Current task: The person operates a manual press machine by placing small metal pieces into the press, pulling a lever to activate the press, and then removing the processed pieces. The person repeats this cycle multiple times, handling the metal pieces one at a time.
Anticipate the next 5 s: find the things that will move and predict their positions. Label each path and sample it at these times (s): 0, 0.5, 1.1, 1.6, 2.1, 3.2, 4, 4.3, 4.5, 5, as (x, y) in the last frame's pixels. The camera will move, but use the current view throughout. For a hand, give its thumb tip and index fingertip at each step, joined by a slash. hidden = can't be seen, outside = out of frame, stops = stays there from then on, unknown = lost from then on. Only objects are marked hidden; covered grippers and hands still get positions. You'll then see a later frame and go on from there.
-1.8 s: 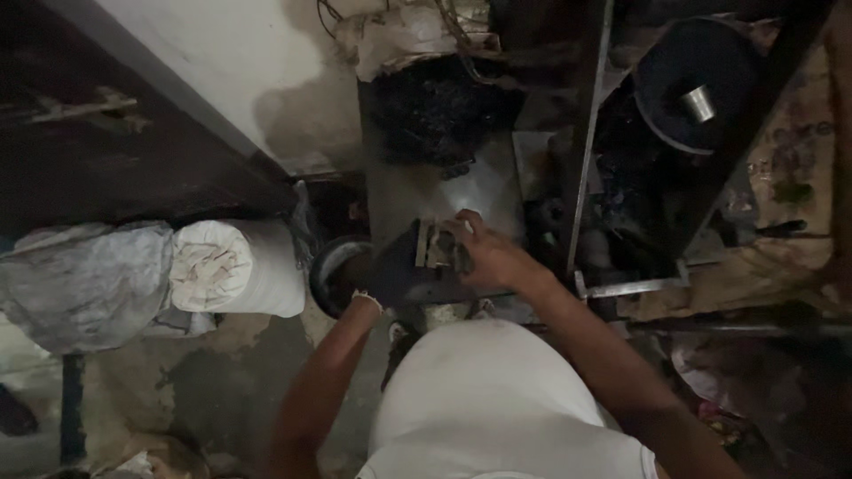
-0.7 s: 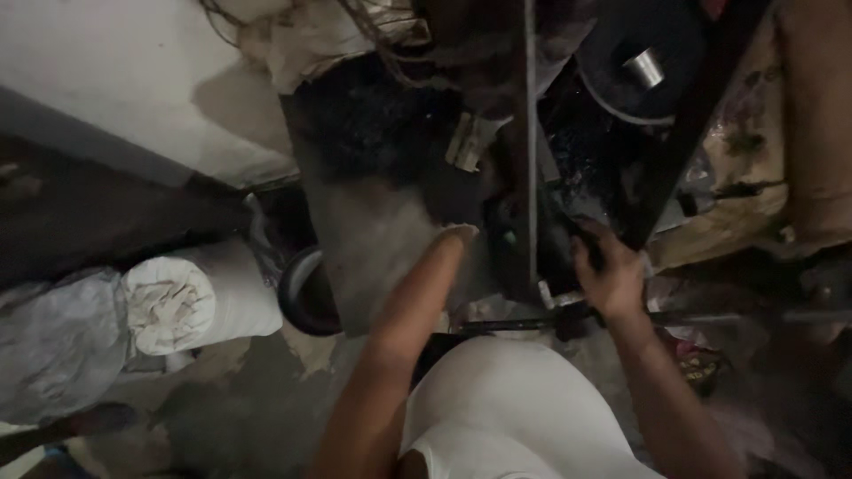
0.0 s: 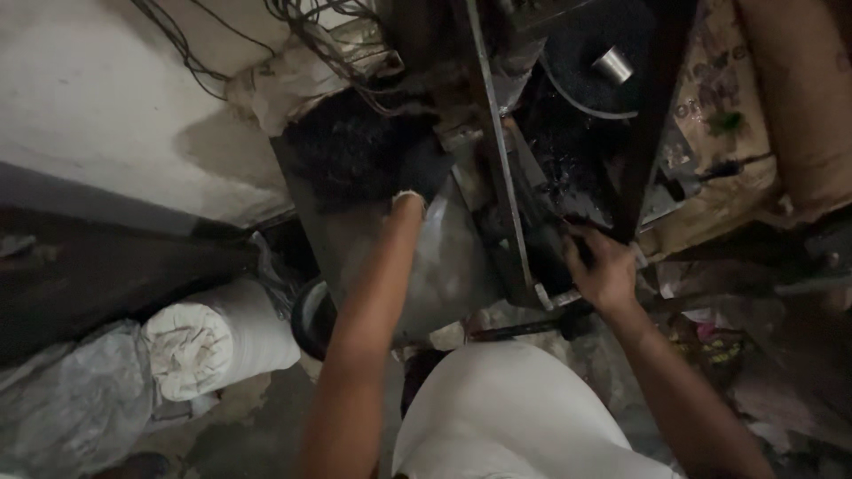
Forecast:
small metal mold block: (461, 138) (481, 136) (488, 132) stops
small black molded piece: (582, 249) (591, 257) (733, 340) hidden hidden hidden hidden hidden hidden hidden
long steel crank bar: (572, 319) (572, 319) (572, 319) (563, 318) (574, 313) (583, 307) (571, 304) (558, 302) (545, 300) (541, 300)
left hand: (453, 153)/(445, 134) (487, 136)/(477, 138) (417, 265)/(408, 247) (389, 329)/(386, 311) (386, 331)/(388, 315) (457, 383)/(444, 384) (489, 366)/(477, 365) (473, 360)/(462, 360) stops
right hand: (567, 241)/(572, 227) (577, 243)/(581, 229) (697, 307)/(706, 291) (627, 313)/(639, 294) (646, 313)/(626, 291) (734, 263)/(738, 255) (732, 211)/(720, 206) (734, 223)/(718, 218) (725, 220)/(716, 213) (715, 159)/(716, 141)

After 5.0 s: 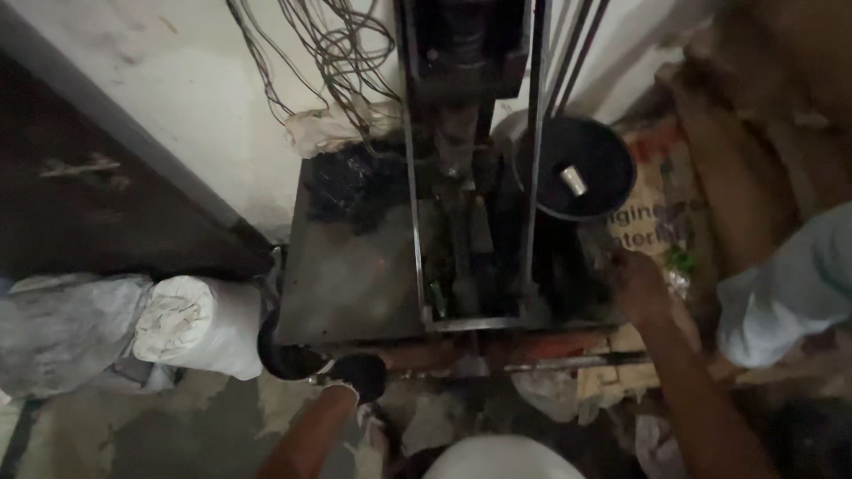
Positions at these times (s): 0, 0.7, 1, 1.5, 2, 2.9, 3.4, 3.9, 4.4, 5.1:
long steel crank bar: (473, 369) (469, 362) (466, 367) (477, 369) (474, 370) (482, 373) (478, 376) (477, 373) (487, 383) (479, 372)
left hand: (375, 382)/(373, 379) (377, 375)/(372, 375) (379, 378)/(370, 379) (384, 380)/(370, 379) (384, 381)/(370, 378) (394, 385)/(372, 388) (394, 387)/(373, 388) (396, 383)/(376, 380) (385, 396)/(371, 396) (386, 382)/(376, 384)
right hand: (614, 263)/(619, 250) (604, 237)/(611, 228) (594, 224)/(605, 218) (593, 224)/(600, 216) (593, 225)/(596, 215) (598, 226)/(602, 217) (598, 230)/(608, 236) (598, 229)/(604, 225) (616, 231)/(621, 231) (624, 294)/(626, 281)

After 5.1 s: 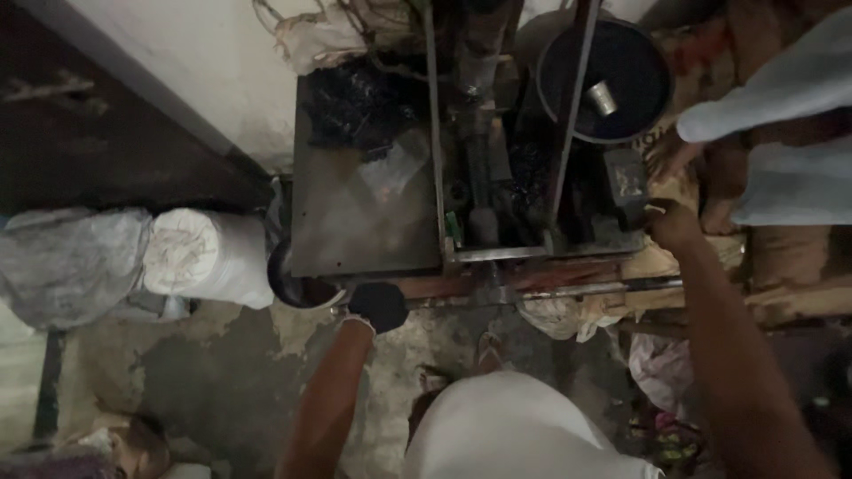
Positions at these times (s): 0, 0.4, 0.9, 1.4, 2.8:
long steel crank bar: (493, 295) (497, 294) (501, 293) (503, 295) (506, 305)
small steel cup: (602, 98) (602, 98) (602, 98) (602, 98) (592, 77)
right hand: (647, 214)/(650, 201) (651, 209)/(652, 194) (657, 214)/(653, 198) (659, 212)/(659, 199) (582, 73)/(602, 71)

